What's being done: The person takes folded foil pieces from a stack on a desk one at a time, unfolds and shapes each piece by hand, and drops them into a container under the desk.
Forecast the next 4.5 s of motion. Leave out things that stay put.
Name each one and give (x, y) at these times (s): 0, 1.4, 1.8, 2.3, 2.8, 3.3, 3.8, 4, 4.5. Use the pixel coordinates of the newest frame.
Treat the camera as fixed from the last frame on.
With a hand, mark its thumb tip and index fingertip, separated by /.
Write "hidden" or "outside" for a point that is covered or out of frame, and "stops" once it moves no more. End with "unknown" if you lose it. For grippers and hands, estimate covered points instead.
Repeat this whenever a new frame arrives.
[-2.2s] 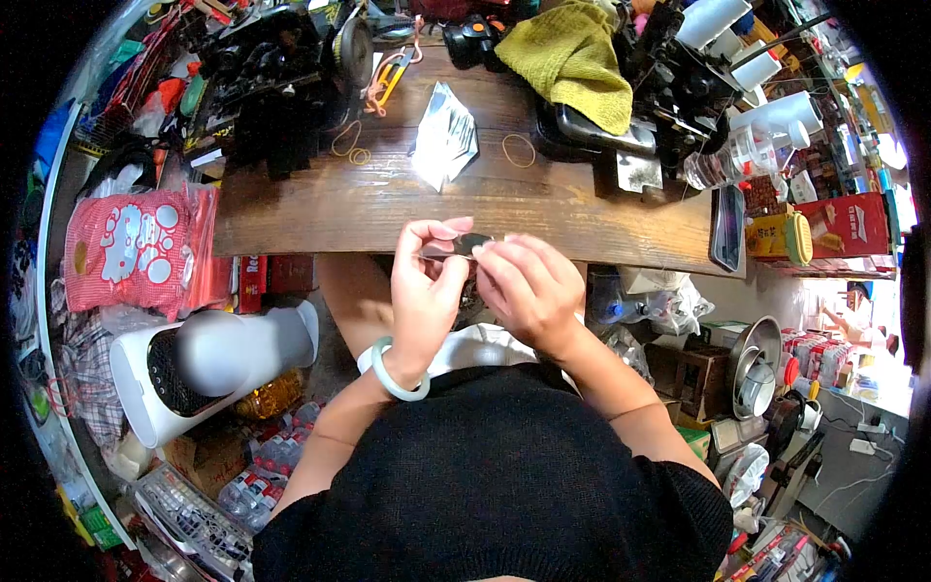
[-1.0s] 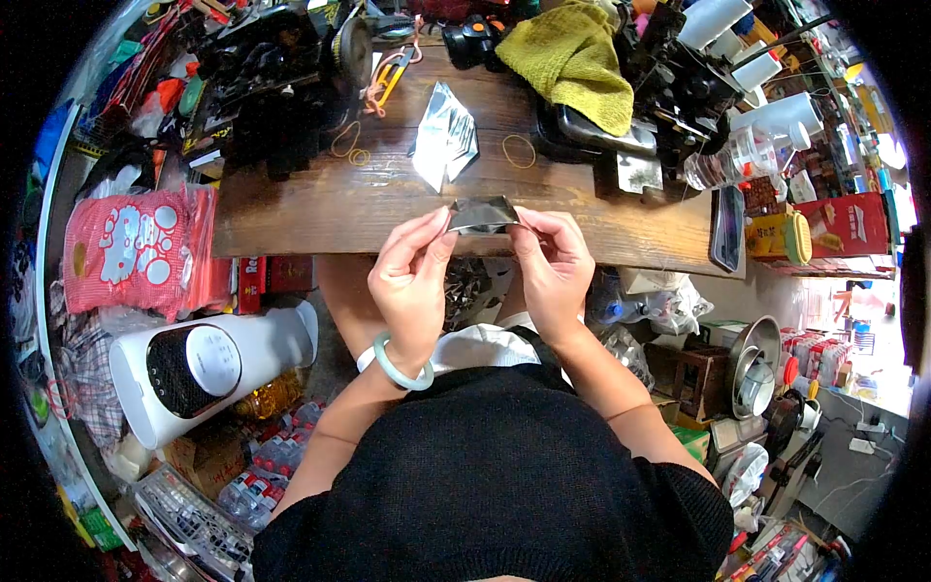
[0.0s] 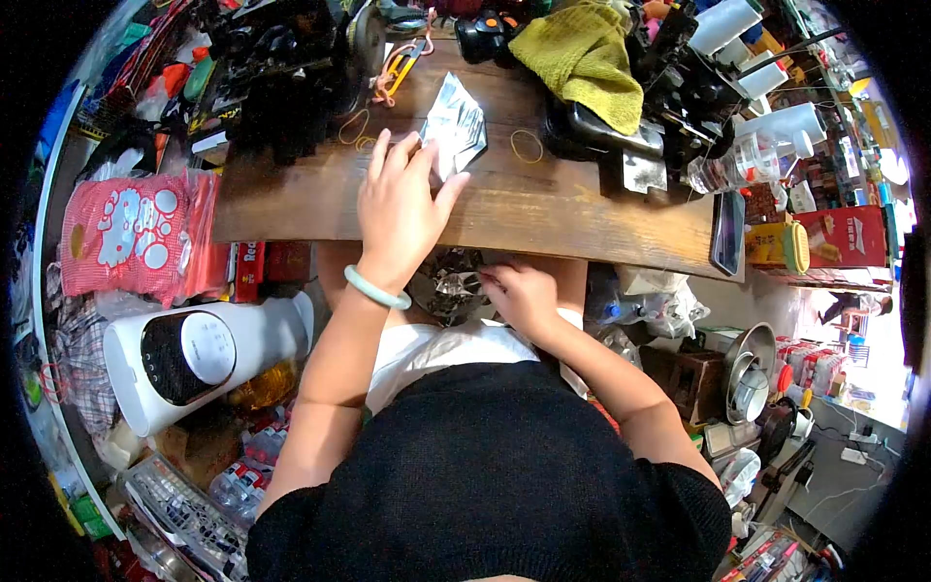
silver foil piece: hidden (484, 229) (470, 226) (484, 192) (493, 187) (471, 184) (475, 213) (486, 229) (456, 298)
left hand: (449, 173)/(431, 146) (480, 220)/(480, 191) (481, 232)/(481, 202) (450, 207)/(438, 182) (450, 199)/(448, 191) (456, 196)/(442, 160) (457, 210)/(429, 153) (467, 228)/(449, 160) (432, 134)/(415, 110)
right hand: (488, 282)/(489, 275) (492, 238)/(485, 212) (493, 233)/(489, 219) (521, 212)/(532, 190) (532, 200)/(533, 192) (504, 207)/(511, 205) (514, 193)/(517, 188) (500, 211)/(501, 217) (473, 298)/(473, 289)

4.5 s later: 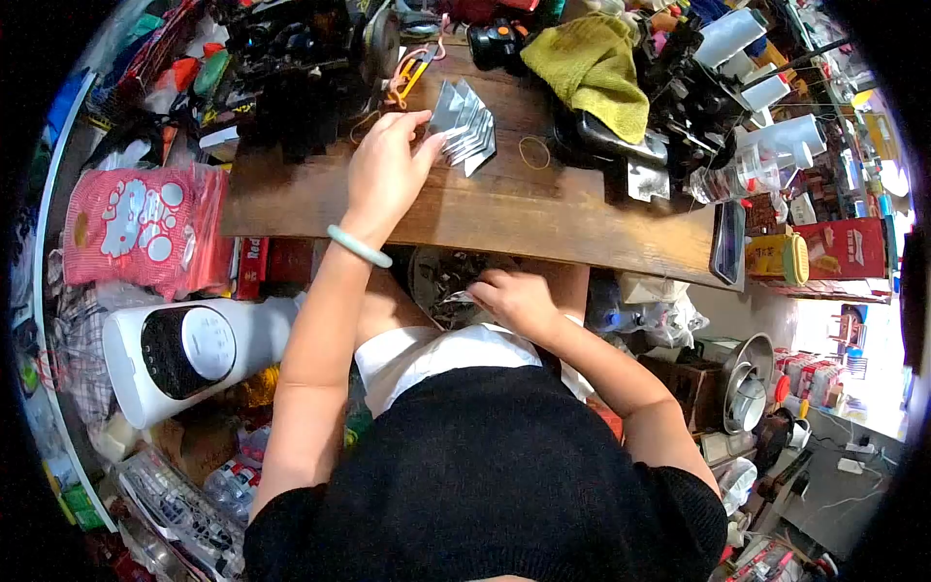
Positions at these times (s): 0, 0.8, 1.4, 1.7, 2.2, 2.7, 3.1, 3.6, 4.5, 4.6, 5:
silver foil piece: hidden (527, 192) (478, 200) (484, 216) (469, 217) (504, 196) (503, 191) (497, 180) (493, 234) (495, 234) hidden
left hand: (443, 137)/(427, 113) (500, 237)/(506, 213) (494, 225)/(484, 183) (489, 229)/(480, 184) (477, 230)/(475, 190) (468, 209)/(459, 183) (467, 204)/(455, 194) (463, 200)/(456, 187) (468, 218)/(462, 214) (481, 223)/(473, 203) (425, 212)/(415, 202)
right hand: (477, 301)/(477, 291) (527, 222)/(524, 194) (508, 222)/(506, 202) (498, 242)/(496, 222) (497, 238)/(494, 213) (529, 204)/(540, 181) (529, 201)/(533, 182) (541, 193)/(539, 181) (512, 225)/(520, 218) (510, 226)/(520, 226) (559, 230)/(553, 231)

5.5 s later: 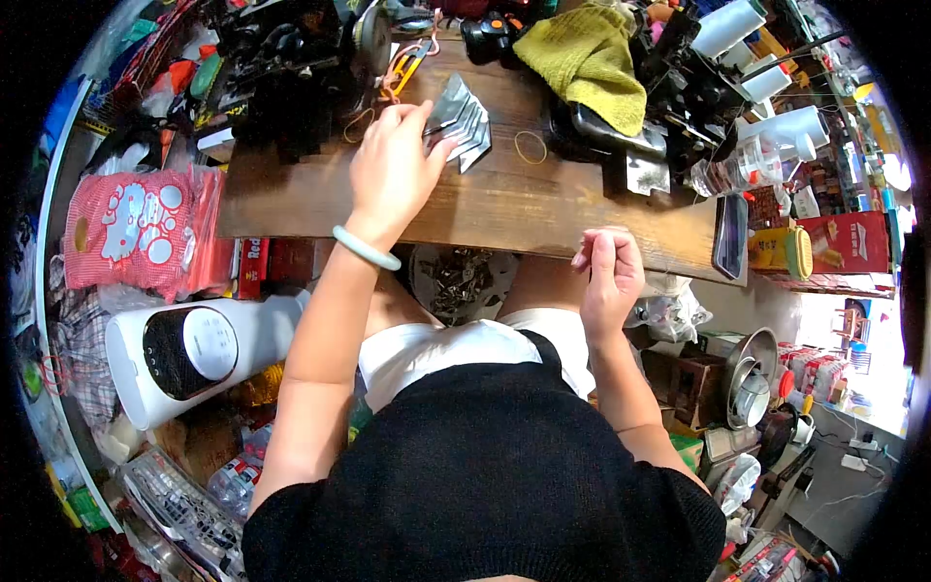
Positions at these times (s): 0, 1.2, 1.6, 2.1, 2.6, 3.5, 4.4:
silver foil piece: hidden (453, 207) (460, 219) (471, 231) (480, 241) (483, 236) (507, 222)
left hand: (444, 130)/(430, 109) (471, 220)/(466, 184) (474, 234)/(469, 191) (477, 242)/(475, 201) (465, 225)/(473, 202) (476, 229)/(490, 214) (485, 235)/(502, 209)
right hand: (601, 236)/(588, 238) (483, 227)/(486, 210) (484, 244)/(481, 234) (491, 245)/(482, 248) (496, 238)/(490, 246) (494, 227)/(487, 230) (516, 234)/(513, 237)

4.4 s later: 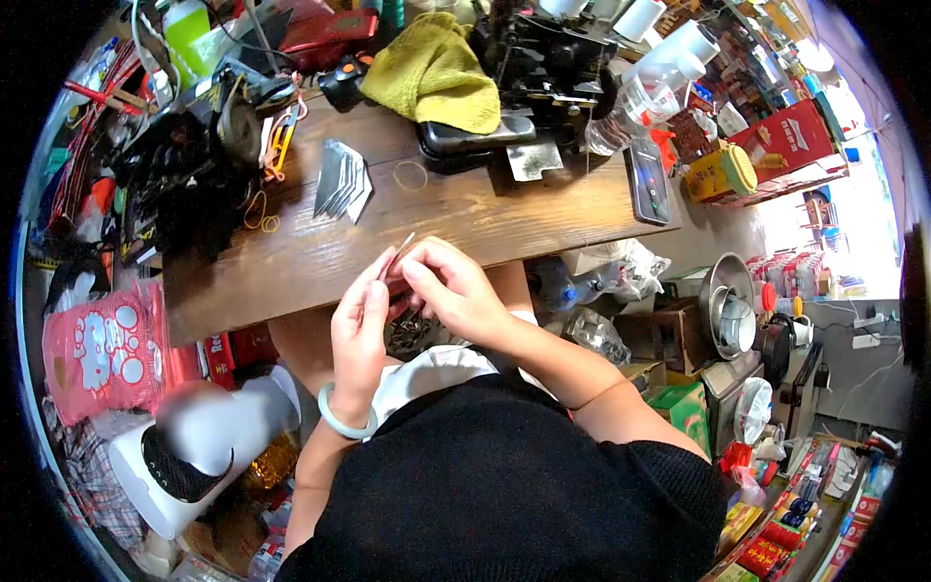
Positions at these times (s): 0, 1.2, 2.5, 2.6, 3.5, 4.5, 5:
left hand: (376, 282)/(390, 250) (370, 279)/(387, 255) (382, 279)/(402, 247) (384, 285)/(396, 249) (386, 284)/(400, 265) (373, 279)/(350, 259) (361, 273)/(333, 246)
right hand: (404, 272)/(405, 273) (689, 213)/(670, 209) (447, 252)/(443, 221) (418, 252)/(413, 225) (401, 264)/(388, 248) (399, 275)/(401, 218) (410, 261)/(405, 236)

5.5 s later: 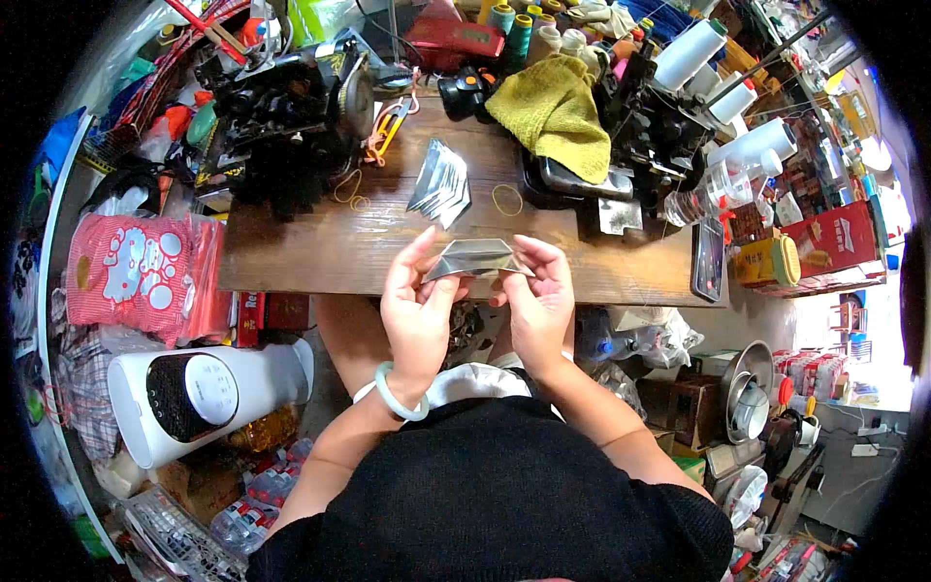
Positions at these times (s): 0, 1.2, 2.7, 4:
silver foil piece: (477, 259) (496, 283) hidden hidden
silver foil piece: hidden hidden (474, 249) (465, 275)
left hand: (453, 269)/(443, 243) (431, 239)/(426, 213) (426, 261)/(400, 216) (461, 268)/(456, 239)
right hand: (508, 265)/(513, 243) (529, 270)/(527, 256) (493, 250)/(488, 229) (474, 278)/(467, 268)

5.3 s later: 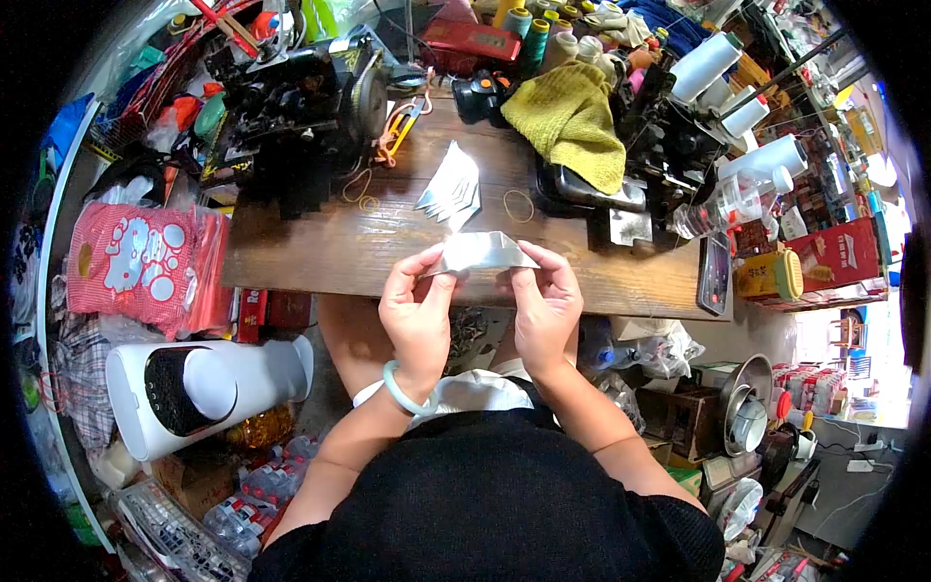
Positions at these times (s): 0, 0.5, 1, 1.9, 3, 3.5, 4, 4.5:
silver foil piece: (482, 253) (480, 251) (475, 263) (478, 275) hidden hidden hidden hidden
silver foil piece: hidden hidden hidden hidden (422, 207) (475, 240) (472, 266) (470, 274)
left hand: (450, 271)/(441, 250) (447, 271)/(443, 258) (443, 263)/(441, 260) (473, 294)/(468, 297) (431, 205)/(412, 194) (480, 276)/(484, 247) (476, 281)/(473, 258) (459, 273)/(460, 260)
right hand: (514, 269)/(519, 246) (512, 265)/(512, 255) (505, 263)/(507, 260) (504, 276)/(498, 270) (461, 333)/(459, 320) (481, 274)/(488, 238) (489, 290)/(484, 257) (480, 302)/(487, 260)

